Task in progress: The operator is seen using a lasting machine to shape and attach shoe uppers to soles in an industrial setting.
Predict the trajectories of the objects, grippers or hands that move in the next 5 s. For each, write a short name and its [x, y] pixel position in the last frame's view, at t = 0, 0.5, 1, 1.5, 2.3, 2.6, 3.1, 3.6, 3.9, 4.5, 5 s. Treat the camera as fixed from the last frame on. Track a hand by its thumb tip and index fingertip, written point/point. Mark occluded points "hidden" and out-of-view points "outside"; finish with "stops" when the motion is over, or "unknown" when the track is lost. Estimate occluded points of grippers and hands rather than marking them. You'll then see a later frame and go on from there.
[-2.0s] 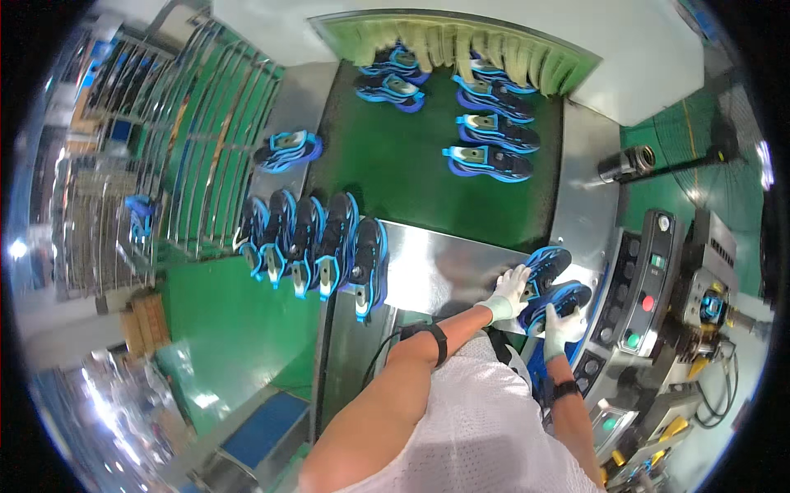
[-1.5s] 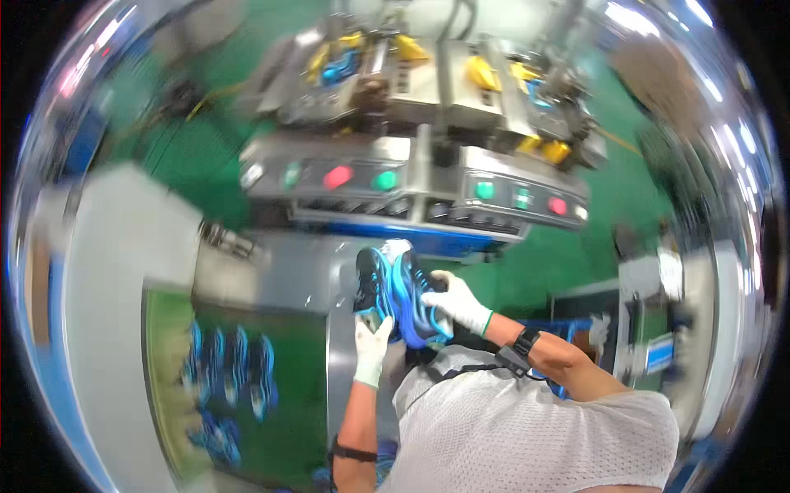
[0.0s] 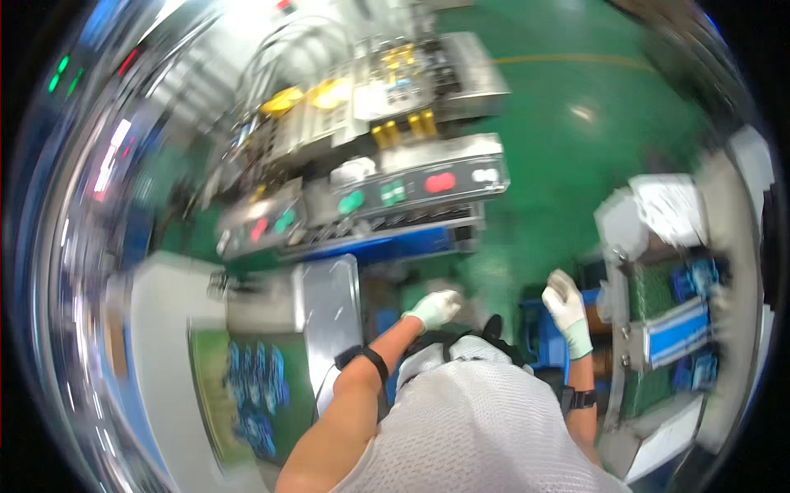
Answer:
black and blue sneaker: [260, 435] [260, 435] [269, 449] [288, 434] [399, 207] [467, 163] [451, 143] [403, 102] [408, 104] [391, 82] [391, 82]
black and blue sneaker: [368, 88] [368, 88] [368, 88] [368, 88] [368, 88] [400, 105] [384, 103] [315, 270] [323, 305] [321, 313] [321, 313]
black and blue sneaker: [276, 377] [276, 377] [276, 377] [276, 377] [276, 377] [276, 377] [276, 377] [276, 377] [276, 377] [285, 382] [305, 375]
left hand: [452, 308]/[451, 300] [312, 425]/[314, 435] [263, 447]/[260, 452] [286, 436]/[283, 435] [312, 191]/[303, 171] [397, 116]/[378, 109] [373, 116]/[376, 117] [310, 305]/[304, 297] [343, 317]/[321, 321] [279, 377]/[267, 375] [294, 378]/[289, 380]
right hand: [548, 300]/[556, 280] [427, 314]/[428, 297] [399, 309]/[404, 296] [308, 389]/[300, 369] [417, 228]/[417, 222] [480, 189]/[476, 186] [467, 167]/[474, 167] [403, 111]/[419, 101] [402, 103]/[413, 102] [391, 236]/[373, 201] [343, 313]/[348, 289]

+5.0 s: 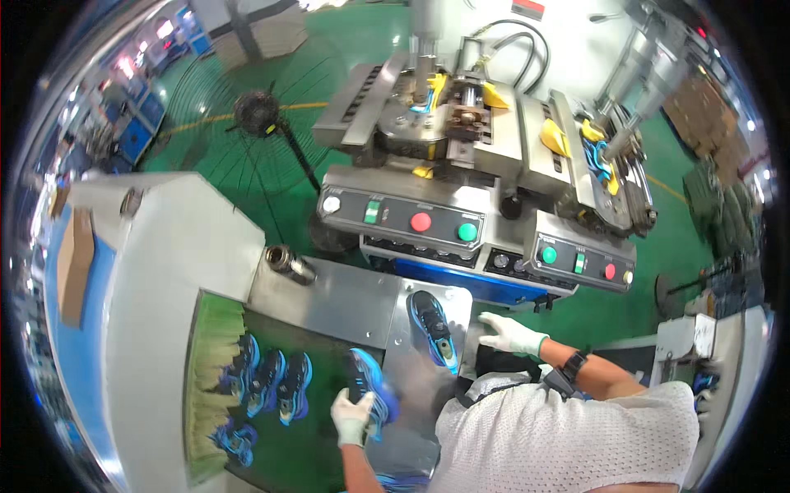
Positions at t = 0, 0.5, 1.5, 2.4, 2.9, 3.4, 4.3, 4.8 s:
black and blue sneaker: [433, 329] [433, 329] [433, 329] [433, 329] [433, 329] [433, 329] [520, 332] [661, 412]
black and blue sneaker: [372, 389] [491, 268] [569, 205] [414, 130] [427, 137] [424, 106] stops
black and blue sneaker: [426, 101] [426, 101] [393, 123] [383, 259] [403, 343] [406, 344] [506, 310] [678, 374]
left hand: [370, 394]/[356, 393] [482, 278]/[465, 245] [384, 147]/[373, 132] [357, 302]/[348, 295] [420, 372]/[395, 373] [429, 361]/[401, 361] [486, 343]/[476, 324] [644, 374]/[643, 361]
right hand: [481, 341]/[482, 316] [514, 268]/[492, 274] [602, 232]/[570, 207] [415, 120]/[414, 118] [413, 126]/[413, 129] [468, 271]/[454, 240] [522, 341]/[527, 332] [653, 421]/[651, 426]

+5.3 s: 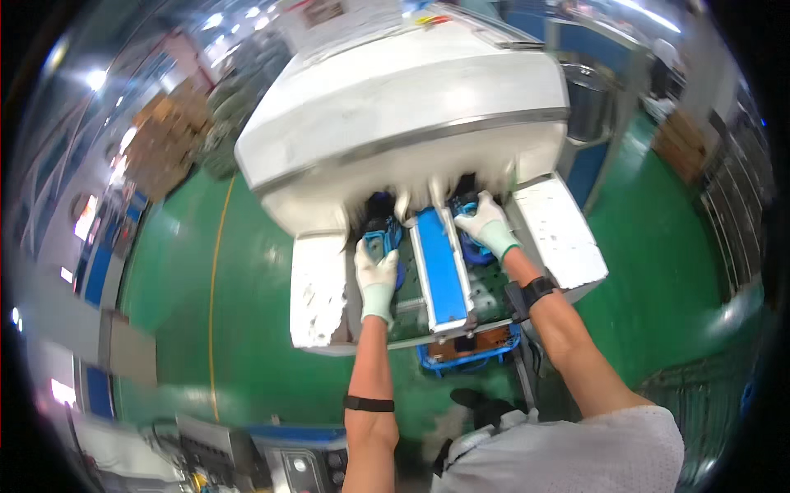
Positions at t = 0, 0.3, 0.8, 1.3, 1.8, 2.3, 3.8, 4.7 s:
black and blue sneaker: [211, 484] [211, 484] [211, 484] [211, 484] [211, 484] [211, 484] outside outside
black and blue sneaker: [472, 224] [456, 230] stops
black and blue sneaker: [383, 237] [362, 257] stops
black and blue sneaker: hidden hidden outside outside outside outside [237, 463] [215, 471]
left hand: [391, 257]/[360, 243] [407, 428]/[400, 423] outside outside outside outside outside outside
right hand: [460, 218]/[483, 193] [390, 356]/[377, 333] [412, 468]/[400, 460] outside/[409, 487] outside outside [244, 466]/[238, 452] outside

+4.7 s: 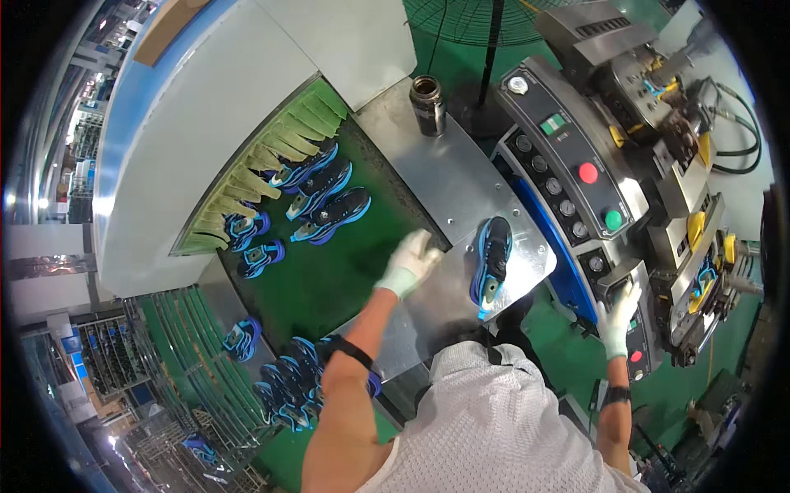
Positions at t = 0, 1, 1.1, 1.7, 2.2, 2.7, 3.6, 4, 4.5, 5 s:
black and blue sneaker: [491, 265] [491, 265] [491, 265] [491, 265] [491, 265] [491, 265] [491, 265] [491, 265] [492, 261] [532, 291]
black and blue sneaker: [660, 90] [660, 90] [660, 90] [660, 90] [628, 96] [635, 104] [447, 250] [454, 259] [465, 255] [489, 259]
black and blue sneaker: [331, 214] [475, 274] [482, 279] [677, 287] [686, 288] [696, 247] [630, 107] [639, 92] stops
left hand: [440, 253]/[429, 232] [493, 263]/[510, 249] [502, 248]/[529, 246] [630, 91]/[616, 61] [620, 101]/[608, 77] [613, 83]/[606, 91] [440, 279]/[411, 263] [465, 290]/[436, 273] [484, 291]/[455, 263] [478, 292]/[470, 263]
right hand: [603, 307]/[631, 283] [539, 304]/[512, 297] [537, 302]/[508, 294] [674, 339]/[668, 288] [678, 335]/[670, 298] [683, 294]/[680, 274] [624, 113]/[621, 95] [598, 177]/[621, 142] [493, 282]/[507, 255] [529, 298]/[532, 297]

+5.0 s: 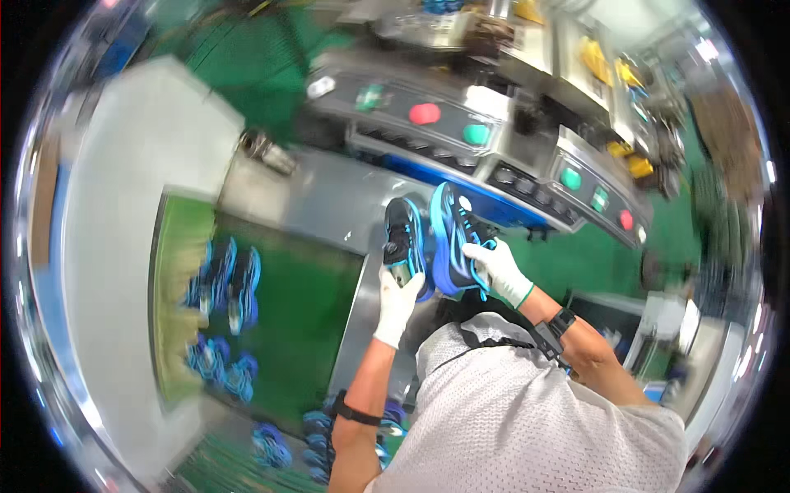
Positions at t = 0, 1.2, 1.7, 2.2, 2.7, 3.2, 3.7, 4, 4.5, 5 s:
black and blue sneaker: [463, 242] [653, 401] hidden hidden hidden hidden hidden hidden hidden hidden
black and blue sneaker: [405, 244] [677, 360] stops
black and blue sneaker: [634, 95] [634, 95] [634, 95] [634, 95] [634, 95] [634, 95] [634, 95] [603, 105] [616, 107] [501, 228]
black and blue sneaker: [241, 377] [241, 377] [241, 377] [241, 377] [256, 378] [429, 270] [652, 224] [666, 242] [673, 206] [608, 109]
left hand: [420, 277]/[395, 258] [657, 356]/[667, 335] [395, 250]/[384, 249] [254, 386]/[252, 406] [250, 384]/[247, 385] [441, 252]/[434, 246] [644, 151]/[648, 127] [603, 109]/[587, 81] [604, 100]/[594, 103] [472, 265]/[450, 251]
right hand: [466, 249]/[469, 245] [654, 403]/[658, 413] [561, 293]/[561, 274] [513, 277]/[514, 262] [440, 278]/[437, 259] [449, 290]/[445, 250] [640, 246]/[630, 232] [652, 265]/[645, 250] [660, 231]/[655, 223] [591, 104]/[595, 110]

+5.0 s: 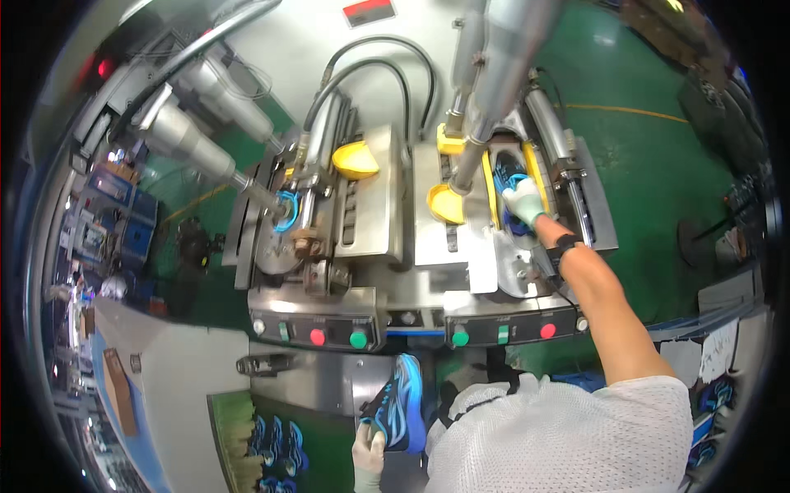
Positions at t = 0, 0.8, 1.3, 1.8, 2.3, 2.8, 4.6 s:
black and blue sneaker: [397, 404] [364, 424] stops
black and blue sneaker: [286, 210] [286, 210] [286, 210] [286, 210] [286, 210] [286, 210] [356, 446]
black and blue sneaker: [513, 191] [527, 177] [527, 177] [527, 177] [527, 177] [527, 177] hidden
black and blue sneaker: [295, 449] [295, 449] [301, 439] [315, 439] [372, 355] [429, 292] [320, 203]
left hand: [378, 435]/[370, 423] [331, 444]/[323, 439] [310, 446]/[298, 444] [311, 451]/[304, 439] [314, 381]/[301, 361] [284, 251]/[263, 240] [381, 456]/[363, 469]
right hand: [501, 191]/[513, 188] [473, 330]/[461, 300] [498, 398]/[510, 369] [386, 414]/[396, 401] [405, 359]/[388, 347] [461, 329]/[442, 301] [311, 199]/[312, 191]

